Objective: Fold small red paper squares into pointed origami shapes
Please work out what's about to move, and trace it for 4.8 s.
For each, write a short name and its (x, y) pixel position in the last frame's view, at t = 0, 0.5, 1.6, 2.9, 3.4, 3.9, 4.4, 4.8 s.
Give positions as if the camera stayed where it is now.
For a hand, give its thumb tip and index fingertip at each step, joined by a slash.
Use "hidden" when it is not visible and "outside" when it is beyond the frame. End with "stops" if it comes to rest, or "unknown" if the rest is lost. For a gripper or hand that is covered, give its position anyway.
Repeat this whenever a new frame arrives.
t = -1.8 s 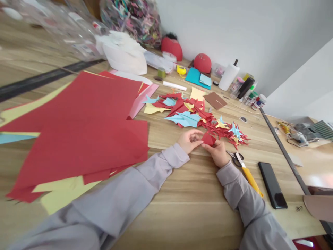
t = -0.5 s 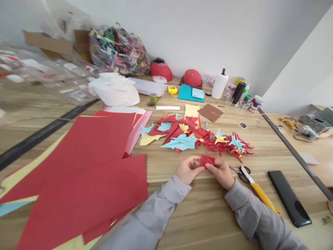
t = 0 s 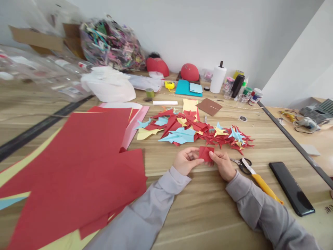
small folded red paper square: (206, 154) (210, 159) (207, 153) (203, 158) (202, 162) (203, 158) stops
left hand: (206, 161)/(200, 150) (208, 167)/(205, 157) (202, 156)/(198, 150) (201, 155)/(200, 152) (202, 157)/(203, 156) (204, 158)/(204, 149) (207, 167)/(206, 150) (207, 165)/(206, 151)
right hand: (209, 152)/(207, 164) (203, 160)/(209, 163) (207, 153)/(208, 160) (206, 158)/(205, 151) (207, 158)/(206, 156) (208, 155)/(207, 152) stops

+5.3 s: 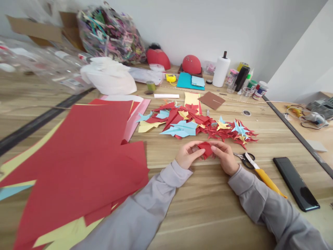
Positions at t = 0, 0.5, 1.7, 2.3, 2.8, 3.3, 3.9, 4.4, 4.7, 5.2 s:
small folded red paper square: (206, 149) (204, 148) (206, 154) (205, 157) (204, 159) (207, 154) (210, 150) (210, 152) stops
left hand: (207, 151)/(205, 143) (205, 147)/(203, 142) (204, 152)/(206, 148) (206, 151)/(207, 151) (207, 152)/(209, 149) (201, 143)/(206, 145) (206, 147)/(208, 148) (207, 150)/(207, 150) (205, 146)/(206, 151) (207, 149)/(207, 152)
right hand: (211, 148)/(208, 144) (206, 158)/(206, 143) (208, 152)/(209, 150) (206, 153)/(207, 151) (204, 155)/(206, 154) (207, 151)/(210, 148) stops

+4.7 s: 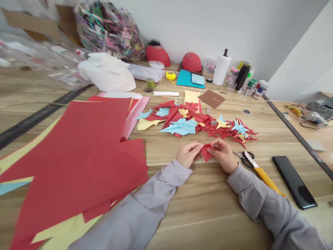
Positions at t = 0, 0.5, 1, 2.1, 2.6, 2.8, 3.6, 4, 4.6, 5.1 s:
small folded red paper square: (207, 152) (209, 152) (209, 152) (207, 152) (207, 153) (207, 154) (207, 159) stops
left hand: (205, 144)/(206, 149) (206, 147)/(207, 150) (206, 148)/(205, 153) (205, 147)/(204, 149) (206, 150)/(208, 148) (205, 150)/(208, 149) (208, 154)/(209, 155) (206, 155)/(211, 153) (205, 150)/(209, 148) (204, 152)/(209, 149)
right hand: (207, 150)/(211, 146) (208, 149)/(212, 146) (207, 149)/(210, 150) (207, 150)/(208, 147) (205, 152)/(208, 149) (205, 152)/(208, 150) (204, 155)/(205, 155) (202, 157)/(204, 157) (203, 155)/(206, 153) (202, 158)/(204, 158)

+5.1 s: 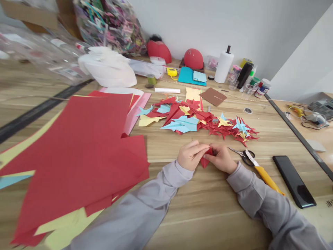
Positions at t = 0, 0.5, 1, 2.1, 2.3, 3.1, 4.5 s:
small folded red paper square: (206, 156) (209, 151) (207, 144) (205, 145) (206, 148) (203, 150) (205, 153)
left hand: (206, 149)/(210, 147) (203, 147)/(208, 142) (201, 142)/(202, 141) (204, 143)/(204, 144) (205, 144)/(204, 145) (209, 147)/(206, 147) (204, 143)/(205, 143)
right hand: (203, 156)/(206, 156) (207, 149)/(209, 147) (216, 140)/(210, 140) (210, 144)/(208, 146) (208, 145)/(208, 146) (207, 149)/(209, 152) (206, 150)/(207, 152)

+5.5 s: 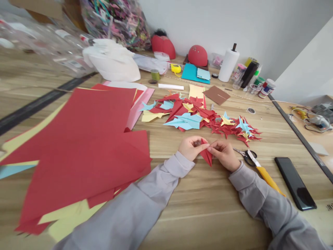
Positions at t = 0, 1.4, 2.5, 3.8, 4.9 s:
small folded red paper square: (207, 153) (205, 147) (205, 142) (204, 147) (202, 147)

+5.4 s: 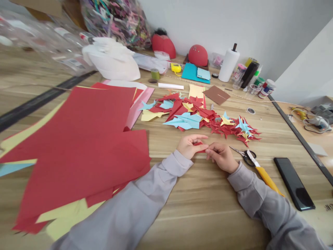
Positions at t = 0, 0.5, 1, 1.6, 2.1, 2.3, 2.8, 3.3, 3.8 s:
small folded red paper square: (201, 147) (201, 148) (205, 139) (208, 140) (205, 138) (205, 137) (205, 140) (206, 140) (201, 143)
left hand: (210, 147)/(209, 138) (207, 140)/(207, 137) (210, 143)/(206, 137) (209, 141)/(207, 137) (204, 136)/(202, 134) (205, 136)/(201, 134) (211, 144)/(207, 142) (206, 136)/(206, 140) (210, 147)/(207, 143)
right hand: (206, 150)/(208, 157) (206, 150)/(207, 155) (210, 143)/(210, 147) (210, 145)/(211, 151) (208, 148)/(209, 149) (209, 146)/(209, 152) (208, 148)/(208, 150) (209, 147)/(211, 151) (205, 152)/(206, 156)

